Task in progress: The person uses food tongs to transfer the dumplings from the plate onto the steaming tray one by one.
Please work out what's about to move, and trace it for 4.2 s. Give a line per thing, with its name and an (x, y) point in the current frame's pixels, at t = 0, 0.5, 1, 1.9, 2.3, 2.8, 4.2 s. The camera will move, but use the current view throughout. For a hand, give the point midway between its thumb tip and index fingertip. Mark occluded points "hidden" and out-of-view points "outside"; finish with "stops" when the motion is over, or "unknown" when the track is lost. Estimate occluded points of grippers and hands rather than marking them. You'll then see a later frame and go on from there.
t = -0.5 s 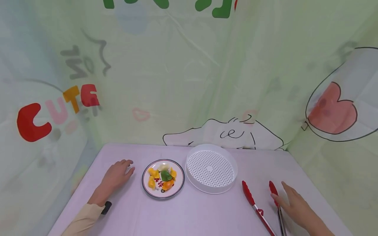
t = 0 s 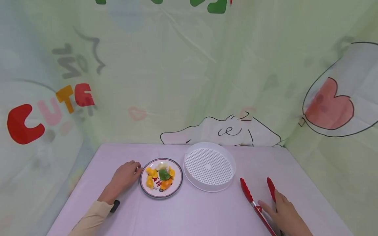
red-tipped metal tongs: (259, 208) (260, 209) (259, 209) (255, 195) (240, 188) (224, 187) (189, 199)
right hand: (275, 198) (274, 211) (276, 217) (271, 195) (253, 188) (238, 182) (204, 192)

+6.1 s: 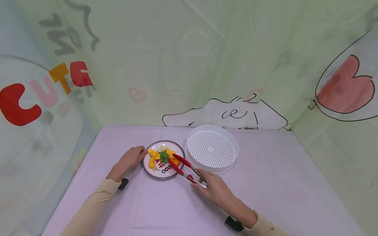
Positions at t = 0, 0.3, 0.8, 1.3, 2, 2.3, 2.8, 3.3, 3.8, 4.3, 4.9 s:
red-tipped metal tongs: (190, 177) (191, 176) (193, 171) (194, 171) (194, 171) (191, 179) (190, 180) (192, 176) (202, 163) (218, 150) (219, 149)
orange dumpling: (175, 162) (176, 161) (176, 160) (176, 161) (172, 163) (172, 163) (172, 163) (177, 162) (188, 147) (206, 137) (210, 141)
right hand: (202, 178) (202, 178) (203, 175) (204, 175) (205, 176) (204, 181) (202, 181) (204, 178) (214, 165) (230, 153) (231, 152)

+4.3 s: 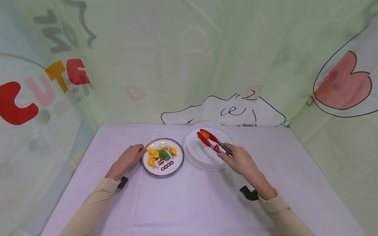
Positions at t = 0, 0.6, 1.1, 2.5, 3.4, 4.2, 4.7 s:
red-tipped metal tongs: (217, 147) (218, 146) (219, 149) (188, 163) (189, 162) (195, 156) (207, 150)
orange dumpling: (205, 134) (209, 138) (208, 141) stops
yellow dumpling: (173, 151) (173, 151) (173, 151) (173, 151) (173, 150) (177, 142) (189, 133)
right hand: (229, 150) (230, 149) (232, 150) (201, 164) (201, 165) (207, 158) (220, 152)

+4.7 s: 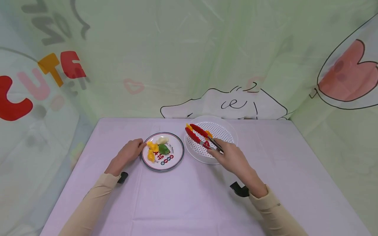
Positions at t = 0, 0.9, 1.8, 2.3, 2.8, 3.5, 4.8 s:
red-tipped metal tongs: (207, 144) (211, 148) (209, 148) (205, 147) (193, 155) (182, 164) (184, 163)
yellow dumpling: (189, 127) (196, 135) (196, 139) stops
right hand: (220, 146) (224, 150) (223, 148) (219, 147) (206, 154) (195, 164) (196, 164)

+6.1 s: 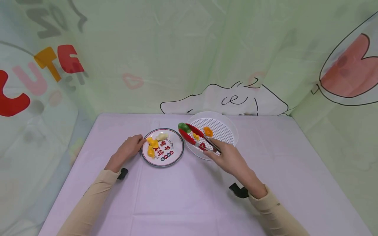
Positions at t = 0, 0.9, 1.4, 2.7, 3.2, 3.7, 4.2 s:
red-tipped metal tongs: (203, 146) (224, 138) (228, 136) (227, 136) (219, 136) (209, 140) (197, 144)
green dumpling: (184, 128) (209, 121) (215, 122) (214, 128) stops
right hand: (216, 146) (238, 140) (241, 140) (241, 140) (236, 136) (225, 139) (212, 142)

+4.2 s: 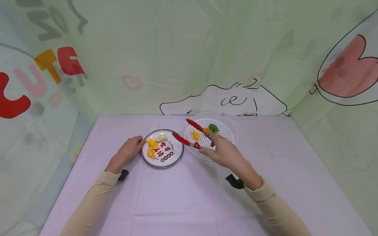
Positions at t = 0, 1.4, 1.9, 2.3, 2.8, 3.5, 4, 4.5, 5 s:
red-tipped metal tongs: (197, 145) (178, 147) (179, 147) (181, 144) (188, 142) (206, 134) (213, 133) stops
white dumpling: (162, 138) (162, 138) (162, 136) (162, 133) (168, 129) (186, 119) (195, 119) (194, 124) (196, 125)
right hand: (212, 143) (192, 147) (191, 147) (193, 146) (200, 144) (218, 136) (226, 135) stops

